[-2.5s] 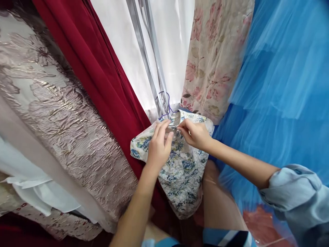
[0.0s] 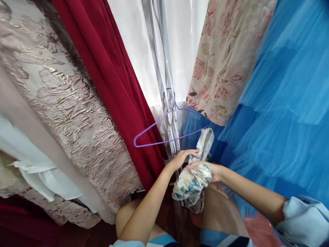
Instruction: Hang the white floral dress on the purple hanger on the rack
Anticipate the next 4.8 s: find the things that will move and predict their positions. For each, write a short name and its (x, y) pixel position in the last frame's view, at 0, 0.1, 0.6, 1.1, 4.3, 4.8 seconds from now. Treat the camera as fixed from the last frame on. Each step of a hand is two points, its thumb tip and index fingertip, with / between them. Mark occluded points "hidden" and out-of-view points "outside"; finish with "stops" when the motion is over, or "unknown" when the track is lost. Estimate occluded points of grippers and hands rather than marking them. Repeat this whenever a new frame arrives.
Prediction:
white floral dress: (194, 178) (196, 185) (193, 183) (171, 164) (160, 169) (170, 155)
left hand: (191, 154)/(201, 159) (195, 160)/(203, 164) (166, 185)/(166, 185) (146, 132)/(147, 128) unknown
right hand: (187, 169)/(186, 175) (192, 178)/(190, 181) (207, 151)/(206, 152) (189, 133)/(189, 138) (187, 181)/(192, 189) (181, 172)/(184, 175)

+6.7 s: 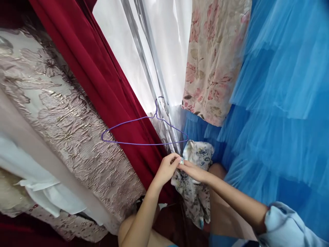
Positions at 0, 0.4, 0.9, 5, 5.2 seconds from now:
white floral dress: (194, 182) (195, 195) (173, 181) (167, 179) (170, 180)
left hand: (180, 159)/(181, 163) (185, 186)/(188, 185) (125, 168)/(132, 164) unknown
right hand: (177, 167)/(175, 168) (194, 169)/(184, 162) (189, 145)/(181, 136) (185, 200)/(183, 198) (182, 201)/(184, 216)

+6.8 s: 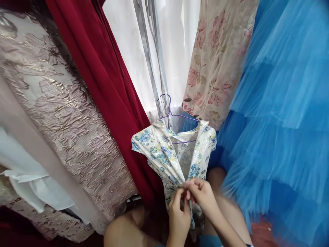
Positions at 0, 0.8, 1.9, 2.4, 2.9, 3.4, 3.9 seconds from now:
white floral dress: (175, 163) (178, 159) (184, 163) (195, 180) (185, 187) (164, 175) (168, 166)
left hand: (187, 196)/(189, 194) (191, 194)/(194, 195) (147, 146)/(147, 151) (184, 161)/(190, 150) (163, 186)/(164, 187) (132, 146)/(134, 148) (150, 128)/(154, 126)
right hand: (186, 179)/(189, 191) (177, 131)/(176, 135) (184, 183)/(184, 185) (190, 177)/(183, 169) (205, 157)/(201, 154) (191, 141)/(189, 140) (191, 151)/(187, 148)

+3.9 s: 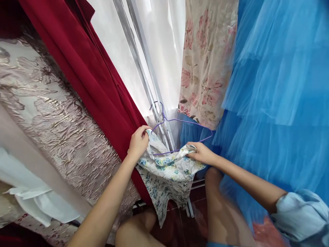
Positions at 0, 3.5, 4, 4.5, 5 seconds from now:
left hand: (147, 134)/(150, 131) (160, 195)/(166, 185) (166, 198)/(158, 190) (183, 204)/(186, 204) (183, 213)/(182, 216)
right hand: (189, 155)/(185, 151) (178, 197)/(183, 202) (182, 199)/(185, 208) (182, 195)/(188, 206) (159, 129)/(163, 137)

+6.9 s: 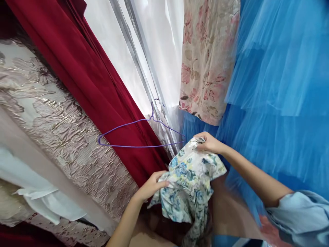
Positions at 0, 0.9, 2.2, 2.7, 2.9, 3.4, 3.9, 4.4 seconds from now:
white floral dress: (189, 184) (164, 162) (167, 186) (160, 175) (160, 176) (178, 164) (172, 164) (170, 169)
purple wire hanger: (147, 132) (147, 132) hidden hidden hidden (168, 130) stops
left hand: (171, 184)/(174, 180) (107, 153)/(113, 150) unknown
right hand: (198, 148)/(197, 148) (181, 131)/(179, 130) (155, 162)/(153, 143) (188, 193)/(186, 176) (182, 196)/(181, 184) (187, 198)/(189, 203) (186, 185)/(187, 185) (183, 200)/(188, 207)

